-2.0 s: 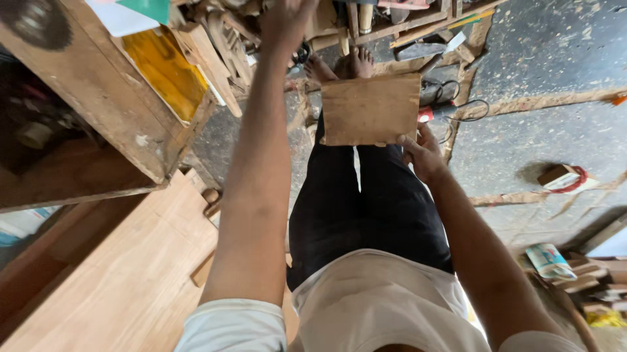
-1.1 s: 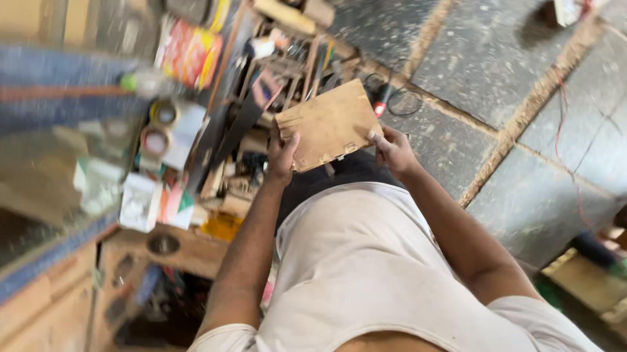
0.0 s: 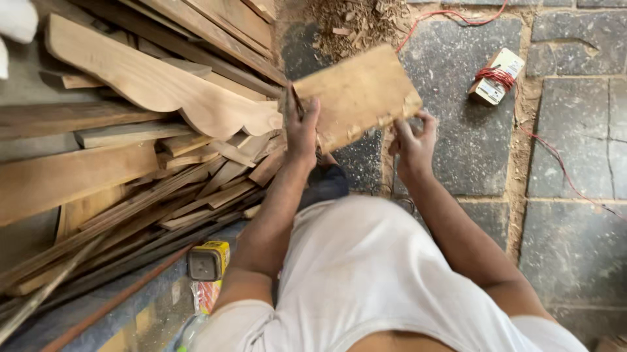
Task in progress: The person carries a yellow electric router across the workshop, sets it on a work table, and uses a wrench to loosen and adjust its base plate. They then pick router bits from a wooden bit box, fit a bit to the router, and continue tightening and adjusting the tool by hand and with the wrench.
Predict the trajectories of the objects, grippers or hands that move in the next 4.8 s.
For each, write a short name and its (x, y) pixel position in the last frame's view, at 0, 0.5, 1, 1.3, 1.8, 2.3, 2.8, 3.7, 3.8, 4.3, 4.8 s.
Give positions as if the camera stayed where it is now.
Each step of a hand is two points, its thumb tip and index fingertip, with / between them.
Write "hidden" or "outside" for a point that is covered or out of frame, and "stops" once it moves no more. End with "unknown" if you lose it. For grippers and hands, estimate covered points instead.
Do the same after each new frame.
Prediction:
wooden router bit box: (355, 98) outside outside outside outside outside outside outside stops
left hand: (314, 101)/(292, 85) outside outside outside outside outside outside outside outside outside outside
right hand: (401, 128)/(418, 113) outside outside outside outside outside outside outside outside outside outside

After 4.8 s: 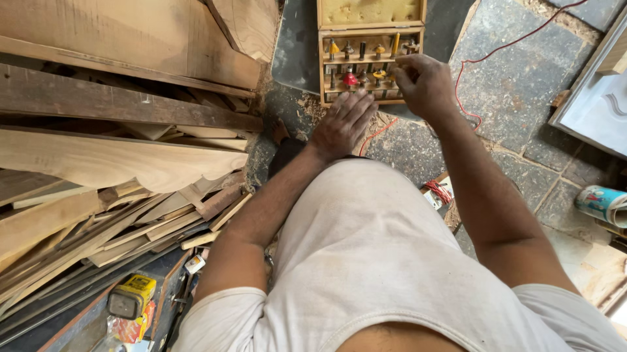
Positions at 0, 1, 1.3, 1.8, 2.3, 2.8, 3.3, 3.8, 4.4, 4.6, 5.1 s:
wooden router bit box: (370, 61) (370, 61) (370, 61) (370, 61) (370, 61) (370, 61) (370, 61) (370, 26) (371, 35) stops
small steel router bit: (332, 78) (327, 81) (320, 80) (319, 77) (319, 73) (312, 53) hidden hidden hidden hidden hidden
left hand: (367, 122)/(373, 104) (318, 79)/(316, 73) (309, 78)/(306, 75) (311, 71)/(306, 76) (309, 69)/(308, 68) (306, 47)/(302, 53) outside outside (312, 81)/(321, 62) (331, 79)/(346, 66) (334, 76)/(348, 64)
right hand: (386, 67)/(391, 60) (339, 114)/(347, 93) (335, 112)/(342, 92) (334, 112)/(340, 91) (335, 109)/(341, 89) (335, 109)/(341, 88) (338, 104)/(340, 85) (342, 91)/(351, 78) (355, 102)/(364, 92) (356, 101)/(360, 93) (363, 94)/(370, 90)

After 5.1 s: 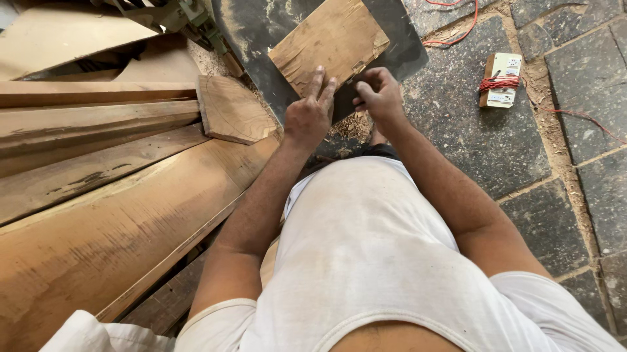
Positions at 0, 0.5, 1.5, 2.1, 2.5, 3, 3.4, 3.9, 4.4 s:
wooden router bit box: (328, 45) (332, 60) (484, 149) (560, 225) (526, 294) (460, 348) outside (329, 341) outside
left hand: (329, 96)/(330, 79) (311, 54)/(289, 47) (443, 120)/(439, 122) (546, 193)/(540, 186) (532, 270)/(529, 262) (534, 317)/(523, 310) (542, 252)/(538, 249) (532, 249)/(526, 245) (502, 250)/(498, 249)
right hand: (360, 85)/(362, 77) (336, 122)/(355, 97) (459, 178)/(472, 165) (508, 220)/(494, 228) (494, 256)/(480, 257) (440, 320)/(438, 315) (365, 344)/(367, 337) (330, 347)/(328, 333) (381, 335)/(382, 323)

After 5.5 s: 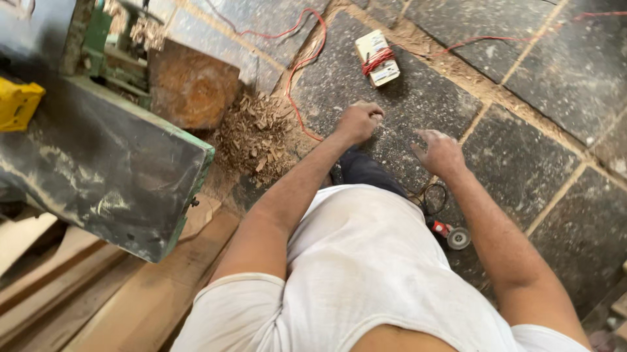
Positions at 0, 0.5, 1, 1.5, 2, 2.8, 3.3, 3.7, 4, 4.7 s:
small steel router bit: (378, 116) (317, 55) outside outside outside outside (6, 105) (18, 103) (19, 101) (5, 99)
yellow and black electric router: (15, 103) (15, 103) (15, 103) (15, 103) (15, 103) (34, 122) (44, 122) (45, 121) (47, 120) (37, 117)
left hand: (383, 121)/(384, 116) (318, 54)/(317, 44) outside outside outside (55, 51)/(84, 92) (62, 47)/(83, 76) (63, 41)/(85, 71) (63, 38)/(86, 69) (55, 37)/(79, 69)
right hand: (396, 141)/(404, 127) (323, 67)/(317, 66) outside outside outside outside outside/(7, 104) (9, 96)/(15, 101) (8, 95)/(13, 100) outside

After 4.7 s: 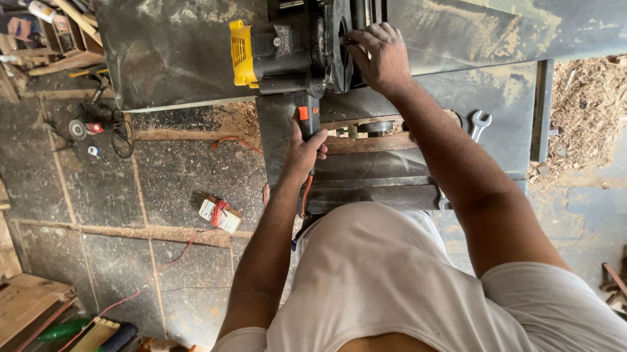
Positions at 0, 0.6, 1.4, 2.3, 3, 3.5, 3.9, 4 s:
yellow and black electric router: (291, 49) (299, 49) (303, 48) stops
large open-ended wrench: (439, 191) (439, 191) (439, 191) (391, 160) (326, 151) (506, 225) (489, 238) (507, 228)
small silver wrench: (476, 134) (476, 134) (476, 134) (476, 134) (476, 134) (492, 144) (494, 153) (502, 137)
left hand: (325, 132)/(309, 112) (336, 128)/(318, 104) (338, 126)/(326, 111) (353, 171)/(345, 135) (291, 111)/(335, 103) (488, 169)/(517, 168) (483, 149)/(482, 141) (485, 142)/(494, 132)
right hand: (360, 53)/(363, 37) (400, 80)/(405, 66) (390, 63)/(390, 52) (403, 175)/(406, 157) (371, 177)/(362, 174) (452, 236)/(461, 228) (469, 247)/(477, 238) (474, 238)/(482, 229)

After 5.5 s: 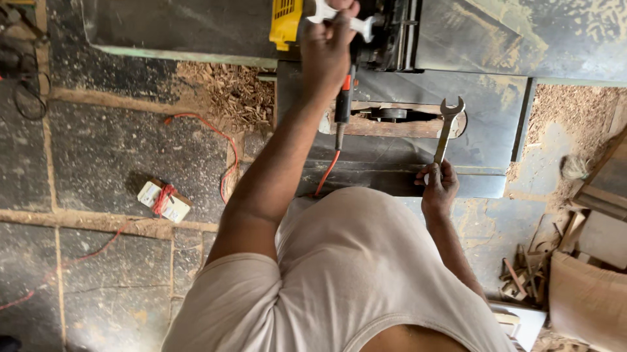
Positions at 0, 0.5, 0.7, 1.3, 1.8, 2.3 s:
large open-ended wrench: (444, 140) (440, 141) (437, 141) (410, 145) (387, 137) (373, 139)
small silver wrench: (340, 18) (363, 26) (365, 30) (347, 28) (331, 26) (306, 0)
left hand: (346, 12)/outside (377, 25)/(377, 22) (380, 28)/(376, 22) outside (308, 2)/(303, 11) outside
right hand: (433, 164)/(432, 157) (432, 163)/(430, 157) (429, 164)/(426, 158) (405, 169)/(404, 159) (387, 166)/(385, 156) (379, 171)/(378, 158)

